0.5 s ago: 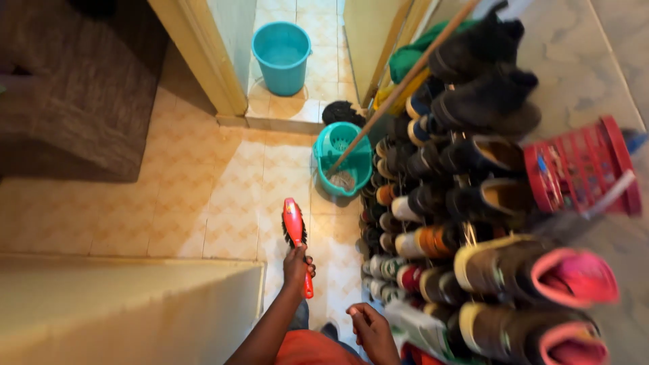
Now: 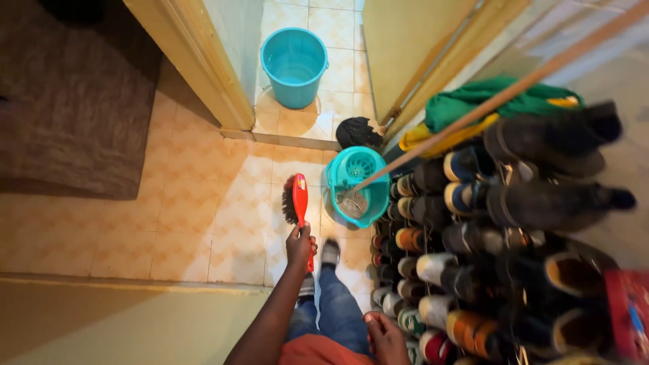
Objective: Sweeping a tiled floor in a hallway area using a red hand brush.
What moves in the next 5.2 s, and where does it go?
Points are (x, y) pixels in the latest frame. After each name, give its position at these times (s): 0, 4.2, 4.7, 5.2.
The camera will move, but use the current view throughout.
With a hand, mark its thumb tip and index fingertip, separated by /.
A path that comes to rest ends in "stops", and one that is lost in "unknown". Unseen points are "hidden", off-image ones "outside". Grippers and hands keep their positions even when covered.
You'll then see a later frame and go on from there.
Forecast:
red hand brush: (300, 208) (267, 167) stops
left hand: (308, 222)/(309, 224) (286, 159)/(287, 160) (331, 176)/(334, 176) (403, 211)/(406, 215)
right hand: (368, 315)/(362, 318) (334, 209)/(331, 211) (384, 224)/(378, 223) (430, 265)/(423, 263)

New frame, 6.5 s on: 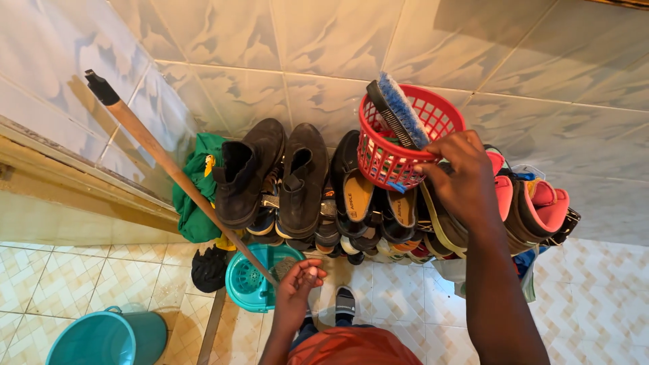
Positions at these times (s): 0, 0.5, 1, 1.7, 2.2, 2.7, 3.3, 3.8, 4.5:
red plastic basket with brushes: (408, 137) (363, 244) (381, 128) (359, 135) (350, 130) (342, 136) (342, 136) (342, 136) hidden
mop with wooden handle: (193, 193) (193, 193) (193, 193) (193, 193) (193, 193) (193, 193) (212, 219) (196, 272) outside
left hand: (313, 270)/(320, 263) (301, 275)/(311, 242) (314, 274)/(315, 235) (291, 298)/(300, 290) (256, 310)/(264, 302) (244, 300)/(250, 291) (241, 234)/(223, 231) (234, 267)/(237, 276) outside
right hand: (416, 169)/(427, 153) (413, 284)/(413, 276) (406, 179)/(406, 171) (370, 160)/(373, 131) (362, 148)/(373, 133) (359, 158)/(368, 128) (307, 339)/(306, 335) (315, 319)/(315, 317) (323, 304)/(325, 297)

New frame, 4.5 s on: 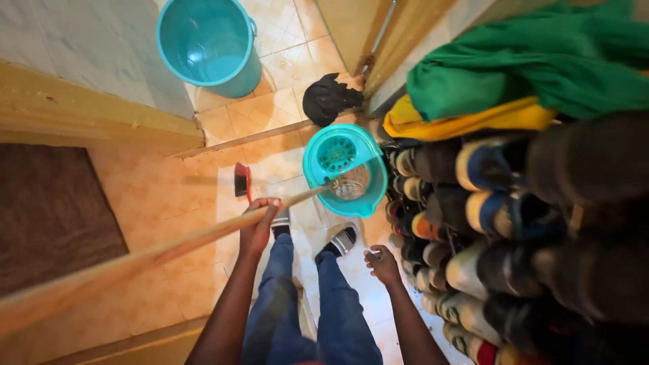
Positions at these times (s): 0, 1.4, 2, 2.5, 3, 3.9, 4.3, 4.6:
mop with wooden handle: (233, 224) (176, 296) (152, 318) (121, 313) (102, 301) (103, 276) stops
teal mop bucket with wringer: (345, 170) (256, 205) (197, 230) (147, 246) (132, 242) (133, 224) stops
left hand: (276, 202)/(277, 204) (124, 297)/(131, 293) (63, 341)/(69, 332) (15, 351)/(13, 347) outside (42, 295)/(14, 304) (131, 295)/(127, 289) (211, 286)/(211, 275)
right hand: (365, 251)/(370, 248) (310, 227)/(313, 224) (262, 232)/(263, 235) (208, 235)/(208, 238) (181, 227)/(182, 226) (255, 248)/(260, 244) (284, 253)/(285, 251) (291, 263)/(291, 259)

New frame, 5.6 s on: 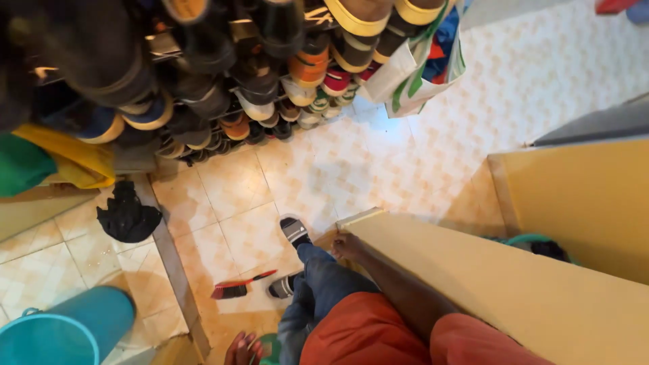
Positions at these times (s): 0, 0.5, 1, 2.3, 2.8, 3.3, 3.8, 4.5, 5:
red hand brush: (237, 287) (237, 287) (237, 287) (233, 322) (237, 254) (248, 293) (251, 288) (226, 325) (237, 222)
left hand: (241, 338)/(243, 328) (249, 310)/(249, 301) (257, 339)/(261, 332) (252, 330)/(260, 322) (275, 322)/(282, 317) (281, 318)/(286, 312) (279, 324)/(285, 319) stops
right hand: (333, 241)/(333, 245) (333, 225)/(333, 229) (284, 256)/(283, 256) (246, 316)/(242, 314) (257, 249)/(264, 245) (267, 291)/(268, 287) (269, 282)/(275, 277) (240, 315)/(244, 306) (259, 235)/(263, 235)

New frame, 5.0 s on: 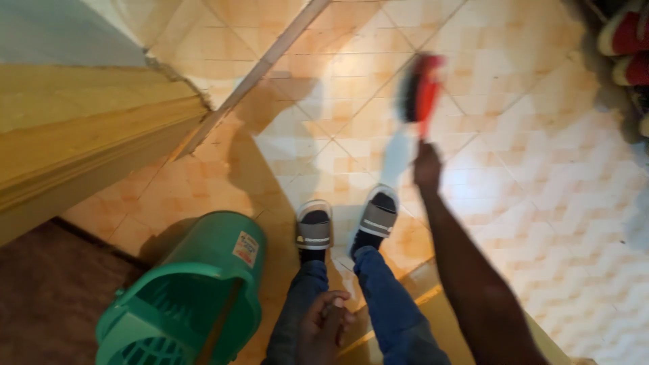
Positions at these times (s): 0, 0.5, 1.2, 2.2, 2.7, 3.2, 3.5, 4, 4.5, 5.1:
red hand brush: (424, 99) (359, 139) (315, 90) outside outside (595, 41) outside (647, 65) (500, 33) (386, 24)
left hand: (339, 300)/(346, 298) (339, 297)/(345, 296) (342, 271)/(346, 274) (436, 116)/(438, 127) (444, 93)/(444, 108) (439, 97)/(437, 114) (445, 103)/(439, 122) (452, 114)/(445, 131) (456, 121)/(448, 137) (453, 103)/(449, 116)
right hand: (411, 148)/(409, 154) (374, 188)/(376, 181) (327, 131)/(333, 138) (412, 67)/(405, 84) (440, 7)/(430, 16) (509, 121)/(499, 121) (476, 77)/(472, 71) (541, 144)/(530, 144) (452, 102)/(445, 112) (383, 94)/(384, 102)

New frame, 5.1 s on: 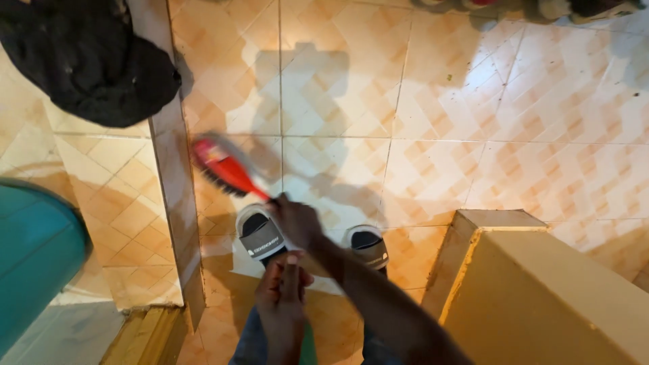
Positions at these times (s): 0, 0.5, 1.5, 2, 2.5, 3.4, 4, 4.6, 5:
red hand brush: (231, 172) (420, 104) outside outside (265, 45) (459, 58) (357, 82) (266, 95) (503, 85)
left hand: (292, 259)/(303, 255) (294, 268)/(307, 267) (268, 261)/(282, 261) (263, 259)/(276, 258) (260, 256)/(273, 256) (311, 267)/(320, 268) (331, 272)/(336, 269) (337, 273)/(344, 272) (347, 277)/(352, 274)
right hand: (277, 204)/(287, 198) (411, 152)/(416, 158) (247, 14)/(260, 26) outside (287, 92)/(294, 90) (452, 108)/(443, 118) (377, 130)/(378, 121) (297, 133)/(305, 138) (432, 142)/(433, 146)

